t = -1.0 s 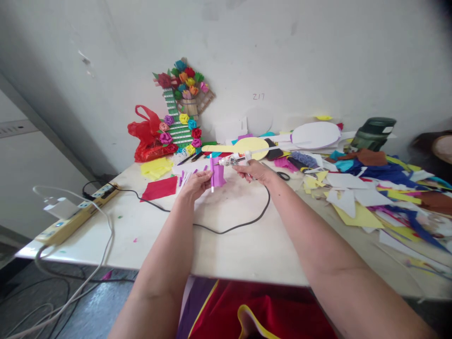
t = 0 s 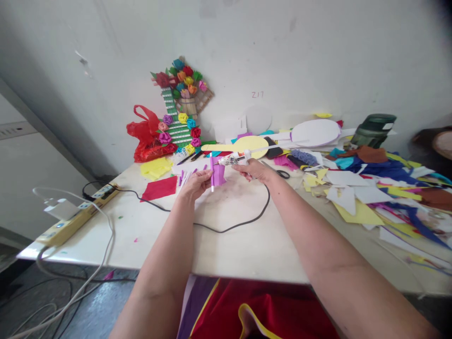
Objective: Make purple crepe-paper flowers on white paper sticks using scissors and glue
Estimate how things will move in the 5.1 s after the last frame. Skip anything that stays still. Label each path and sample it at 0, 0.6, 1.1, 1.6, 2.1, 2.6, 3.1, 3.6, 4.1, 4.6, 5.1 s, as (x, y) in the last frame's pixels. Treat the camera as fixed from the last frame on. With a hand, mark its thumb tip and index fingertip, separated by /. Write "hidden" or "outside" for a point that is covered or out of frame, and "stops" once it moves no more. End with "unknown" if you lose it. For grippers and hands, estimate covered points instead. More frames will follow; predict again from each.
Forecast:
white hot glue gun: (237, 159) (239, 158) (240, 158) (238, 159) (236, 159) (235, 160) (234, 161) (234, 162) (233, 164) (232, 166) (232, 168)
right hand: (233, 167)/(241, 171) (233, 165)/(240, 169) (233, 163)/(241, 167) (232, 166)/(240, 172) (231, 168)/(239, 172) (230, 169)/(239, 172) (229, 171)/(240, 173) (229, 172)/(239, 174) (229, 174)/(238, 174) (229, 175)/(238, 176) (229, 178)/(237, 178)

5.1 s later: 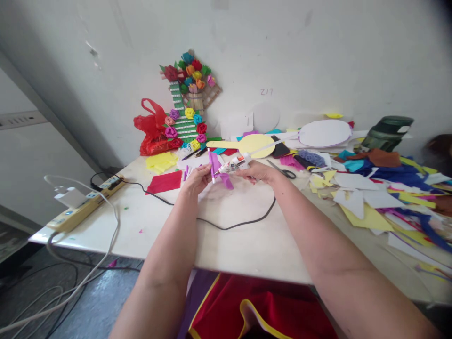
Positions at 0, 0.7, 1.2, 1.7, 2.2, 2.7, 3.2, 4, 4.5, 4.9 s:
purple crepe paper on white stick: (218, 170) (219, 170) (219, 171) (214, 168) (224, 174) (230, 179) (238, 185) (239, 186) (239, 187) (237, 185)
white hot glue gun: (237, 165) (237, 164) (238, 162) (247, 164) (242, 171) (243, 176) hidden hidden hidden hidden
left hand: (212, 167)/(212, 166) (212, 167)/(213, 166) (213, 167)/(213, 166) (208, 165)/(208, 164) (218, 170)/(218, 169) (224, 176)/(225, 177) (224, 178)/(225, 179) (226, 180)/(228, 180) (227, 179)/(229, 177) (226, 177)/(228, 175)
right hand: (235, 175)/(243, 175) (235, 175)/(243, 174) (234, 172)/(243, 173) (245, 171)/(248, 168) (245, 169)/(243, 164) (235, 164)/(236, 168) (233, 174)/(233, 172) (234, 174)/(231, 173) (232, 168)/(233, 172) (235, 179)/(233, 172)

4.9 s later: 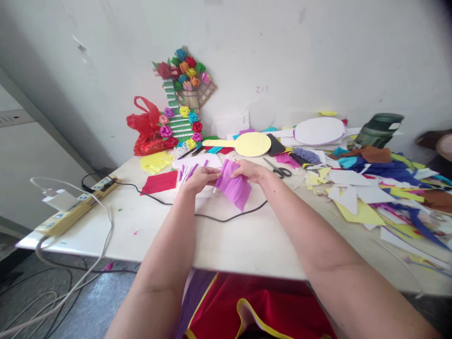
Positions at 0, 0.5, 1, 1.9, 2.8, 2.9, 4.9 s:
left hand: (222, 176)/(224, 174) (223, 176)/(224, 174) (223, 177)/(224, 175) (225, 179)/(224, 177) (226, 180)/(221, 186) (226, 180)/(221, 186) (223, 176)/(219, 180)
right hand: (232, 177)/(229, 171) (228, 177)/(229, 173) (228, 178)/(229, 174) (224, 165)/(231, 168) (229, 162)/(238, 165) (229, 162)/(238, 165) (223, 166)/(228, 170)

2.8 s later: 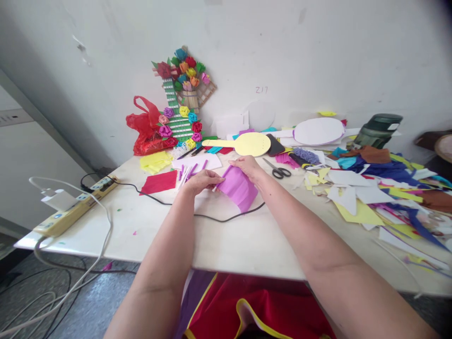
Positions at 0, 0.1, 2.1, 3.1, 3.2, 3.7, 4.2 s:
left hand: (225, 180)/(221, 186) (225, 180)/(221, 186) (223, 176)/(219, 180) (223, 180)/(218, 184) (223, 180)/(218, 185) (221, 183)/(218, 187) (218, 174)/(221, 178)
right hand: (229, 162)/(238, 165) (229, 162)/(238, 165) (223, 166)/(228, 170) (225, 168)/(233, 168) stops

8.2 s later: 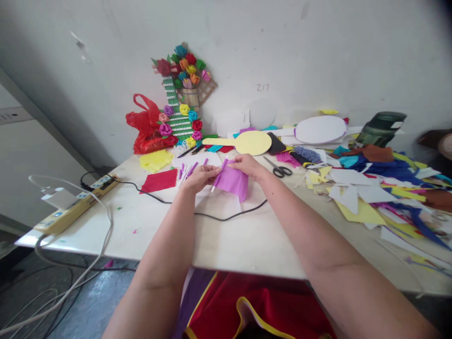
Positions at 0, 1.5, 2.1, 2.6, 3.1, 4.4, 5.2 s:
purple crepe paper on white stick: (231, 180) (233, 183) (232, 176) (225, 172) (220, 169) (206, 162) (204, 159)
black-handled scissors: (278, 169) (278, 169) (278, 169) (276, 167) (274, 164) (240, 169) (227, 171)
left hand: (221, 171)/(221, 174) (223, 175)/(224, 176) (216, 169)/(215, 171) (216, 165)/(214, 167) (213, 163)/(212, 165) (199, 158)/(200, 157) (197, 159)/(197, 157)

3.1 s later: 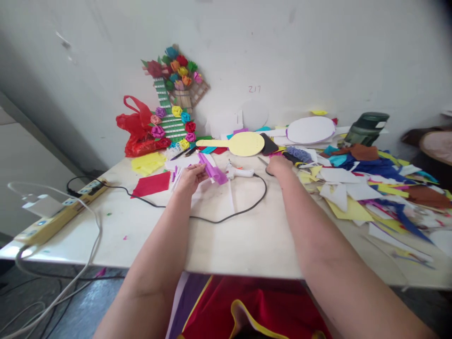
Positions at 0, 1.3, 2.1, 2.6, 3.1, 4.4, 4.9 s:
purple crepe paper on white stick: (213, 170) (199, 164) stops
black-handled scissors: (267, 165) (230, 172) (218, 174) stops
left hand: (206, 165)/(205, 167) (192, 160)/(193, 159) (190, 161)/(190, 159) (190, 161)/(190, 159) (191, 160)/(191, 159) (187, 160)/(189, 160) (188, 159)/(189, 158)
right hand: (267, 169)/(271, 163) (231, 178)/(231, 178) (218, 182)/(221, 178) (216, 182)/(221, 174) (215, 181)/(220, 174) (216, 182)/(218, 176) (218, 178)/(218, 179)

